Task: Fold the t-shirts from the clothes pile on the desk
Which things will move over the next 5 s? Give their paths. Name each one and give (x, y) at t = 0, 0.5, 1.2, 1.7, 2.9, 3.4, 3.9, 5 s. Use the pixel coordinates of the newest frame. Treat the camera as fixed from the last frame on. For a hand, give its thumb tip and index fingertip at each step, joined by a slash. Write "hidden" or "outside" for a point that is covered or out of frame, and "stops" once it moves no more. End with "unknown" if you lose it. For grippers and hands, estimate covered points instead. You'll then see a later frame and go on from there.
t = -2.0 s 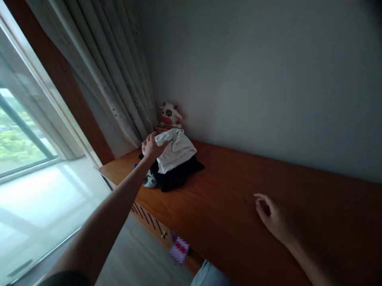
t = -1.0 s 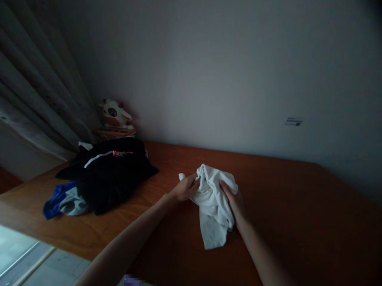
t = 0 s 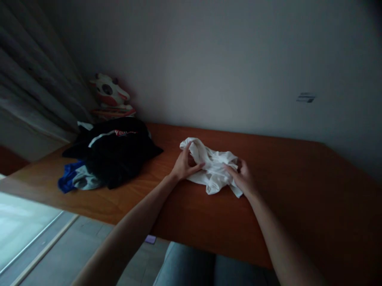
white t-shirt with dark picture print: (213, 168) (213, 171) (215, 181) (199, 171) (211, 154) (205, 158) (205, 167) (211, 164)
left hand: (205, 166)/(196, 145) (176, 140)/(181, 141) (198, 174)/(200, 165) (168, 148)/(168, 143) unknown
right hand: (224, 166)/(231, 159) (246, 157)/(240, 159) (233, 162)/(232, 168) (226, 169)/(231, 160) (257, 154)/(243, 149) (224, 165)/(234, 156) unknown

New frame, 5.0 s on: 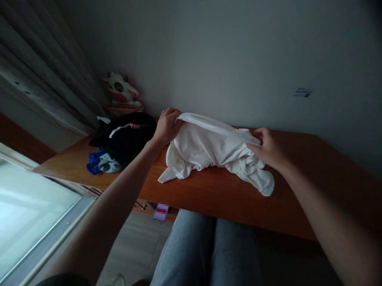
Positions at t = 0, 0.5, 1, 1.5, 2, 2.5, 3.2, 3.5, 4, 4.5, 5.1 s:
white t-shirt with dark picture print: (214, 149) (216, 174) (216, 100) (209, 143) (212, 148) (214, 153) (208, 178) (211, 183) (212, 176) (229, 165) (221, 175)
left hand: (183, 122)/(184, 122) (178, 162)/(176, 162) (170, 105)/(175, 98) (162, 155)/(168, 154) (177, 157)/(178, 159) (201, 154)/(210, 147) (214, 161)/(211, 156) (223, 163)/(221, 152) (209, 143)/(204, 142) (172, 120)/(173, 123) (191, 152)/(188, 152)
right hand: (243, 145)/(248, 137) (252, 182)/(250, 175) (265, 114)/(269, 103) (256, 173)/(254, 172) (258, 164)/(255, 168) unknown

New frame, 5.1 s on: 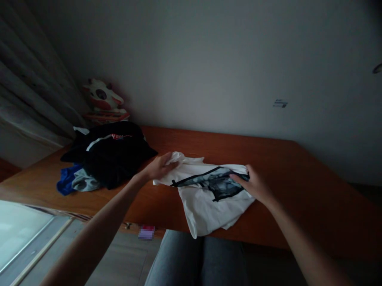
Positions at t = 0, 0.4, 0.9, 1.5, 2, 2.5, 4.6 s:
white t-shirt with dark picture print: (209, 189) (204, 193) (194, 178) (199, 171) (203, 154) (204, 150) (201, 151)
left hand: (178, 165)/(176, 164) (156, 157)/(157, 153) (174, 140)/(172, 135) (179, 175)/(180, 163) (182, 175)/(185, 161) (165, 154)/(167, 149) (168, 155)/(169, 155)
right hand: (231, 175)/(241, 175) (256, 177)/(261, 180) (231, 157)/(234, 150) (222, 182)/(227, 173) (220, 175)/(223, 168) (234, 169)/(231, 165) (235, 164)/(235, 164)

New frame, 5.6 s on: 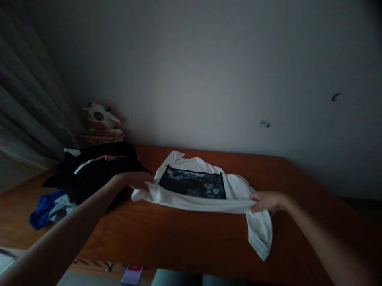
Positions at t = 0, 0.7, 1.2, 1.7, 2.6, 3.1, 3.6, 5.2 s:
white t-shirt with dark picture print: (199, 187) (204, 182) (205, 188) (207, 187) (209, 191) (205, 191) (199, 200) (187, 202)
right hand: (253, 205)/(253, 200) (274, 211)/(265, 207) (281, 218)/(275, 213) (292, 218)/(291, 216) (247, 214)/(248, 203) (223, 205)/(221, 204) (211, 209)/(211, 200) (234, 182)/(230, 190)

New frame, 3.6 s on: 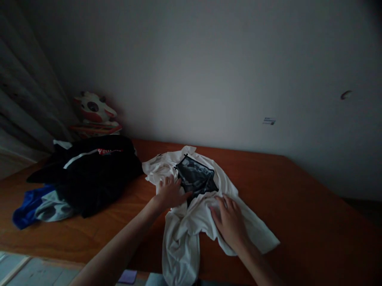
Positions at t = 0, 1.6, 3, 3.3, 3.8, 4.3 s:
white t-shirt with dark picture print: (199, 199) (187, 201) (192, 206) (193, 211) (192, 211) (192, 214)
left hand: (188, 192)/(181, 180) (149, 171)/(143, 178) (166, 174)/(163, 172) (159, 171)/(153, 172) (172, 171)/(172, 166) (179, 175)/(176, 177)
right hand: (211, 209)/(212, 199) (239, 181)/(233, 190) (224, 178)/(226, 181) (225, 176)/(228, 186) (217, 184)/(217, 183) (218, 180)/(219, 182)

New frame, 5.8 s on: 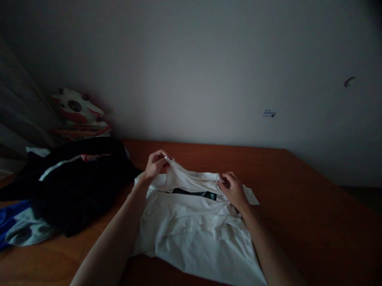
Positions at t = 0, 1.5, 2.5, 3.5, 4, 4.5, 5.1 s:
white t-shirt with dark picture print: (195, 219) (194, 221) (190, 227) (192, 223) (191, 229) (189, 216) (194, 212)
left hand: (171, 159)/(167, 160) (172, 158)/(171, 158) (168, 171)/(171, 166) (164, 157)/(158, 167) (163, 186)/(160, 189) (176, 175)/(169, 164) (152, 175)/(153, 168)
right hand: (220, 180)/(219, 179) (215, 182)/(215, 182) (218, 178)/(220, 177) (234, 175)/(226, 175) (237, 199)/(239, 204) unknown

